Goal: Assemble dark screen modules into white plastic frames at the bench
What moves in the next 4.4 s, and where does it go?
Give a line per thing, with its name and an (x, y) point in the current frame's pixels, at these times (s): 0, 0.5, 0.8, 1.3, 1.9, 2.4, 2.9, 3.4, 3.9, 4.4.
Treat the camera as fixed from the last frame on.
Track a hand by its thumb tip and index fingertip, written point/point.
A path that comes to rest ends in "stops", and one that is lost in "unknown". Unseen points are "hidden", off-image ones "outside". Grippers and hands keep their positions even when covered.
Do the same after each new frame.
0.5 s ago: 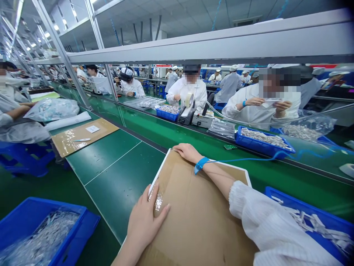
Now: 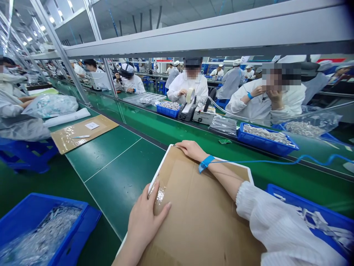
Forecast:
small yellow cutter knife: hidden hidden hidden (191, 151) (180, 153) hidden hidden hidden (187, 134) (153, 209)
left hand: (164, 201)/(158, 182) (163, 202)/(158, 186) (163, 201)/(157, 185) (163, 202)/(158, 187) (163, 203)/(149, 184) (164, 204)/(149, 187) (164, 203)/(149, 187) (163, 204)/(149, 187) (164, 203)/(150, 187) (132, 264)/(102, 242)
right hand: (176, 149)/(176, 146) (176, 150)/(175, 147) (179, 151)/(179, 148) (188, 154)/(188, 152) (181, 151)/(178, 152) (171, 156)/(169, 160) (167, 156)/(170, 158) (173, 147)/(175, 148) (188, 135)/(188, 138) (157, 205)/(157, 207)

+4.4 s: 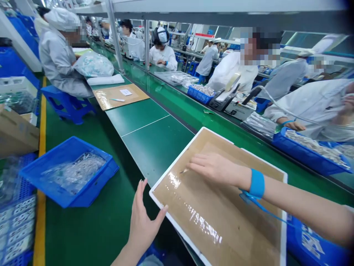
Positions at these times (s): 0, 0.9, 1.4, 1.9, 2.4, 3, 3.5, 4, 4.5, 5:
small yellow cutter knife: (187, 170) (159, 184) (160, 185) (159, 184) (172, 170) (160, 207) (159, 208) (159, 208) (162, 213) outside
left hand: (161, 201)/(140, 180) (161, 202)/(154, 186) (163, 202)/(154, 186) (162, 202)/(154, 186) (162, 202)/(154, 187) (151, 198)/(154, 186) (152, 198)/(154, 186) (154, 200)/(153, 186) stops
right hand: (194, 167)/(189, 170) (161, 182)/(161, 185) (162, 183)/(161, 184) (161, 183)/(160, 182) (177, 166)/(175, 167) (160, 208)/(155, 208) (160, 208)/(153, 204) (158, 207)/(154, 205) (163, 211)/(158, 213) outside/(201, 258)

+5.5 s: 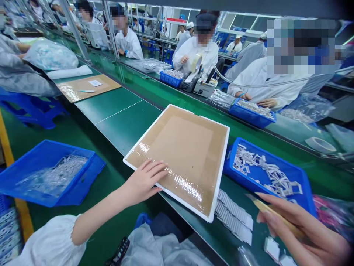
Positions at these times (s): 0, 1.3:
small yellow cutter knife: (274, 215) (203, 241)
left hand: (162, 187)/(168, 172) (167, 179)/(188, 175)
right hand: (268, 214)/(258, 196) (210, 242)/(201, 234)

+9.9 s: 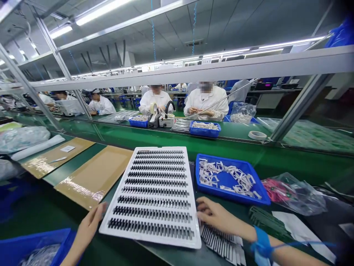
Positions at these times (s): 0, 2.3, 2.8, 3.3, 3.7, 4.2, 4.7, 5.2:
left hand: (103, 207)/(107, 206) (126, 184)/(127, 178) (127, 180)/(128, 179) (127, 180)/(125, 181) (126, 179)/(123, 177) (115, 201)/(116, 196) (109, 222)/(114, 215) (108, 222)/(115, 215)
right hand: (195, 215)/(194, 206) (190, 186)/(188, 188) unknown

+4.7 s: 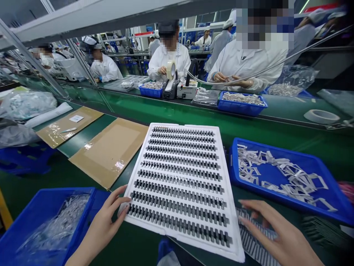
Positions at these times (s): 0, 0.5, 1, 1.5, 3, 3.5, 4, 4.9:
left hand: (127, 207)/(133, 198) (127, 208)/(134, 199) (127, 208)/(134, 196) (124, 203)/(132, 195) (125, 203)/(132, 198) (122, 203)/(131, 198) (122, 203)/(132, 196) (152, 135)/(152, 130)
right hand: (242, 222)/(238, 203) (235, 244)/(228, 232) (235, 233)/(227, 223) (232, 231)/(226, 224) (234, 232)/(220, 220) unknown

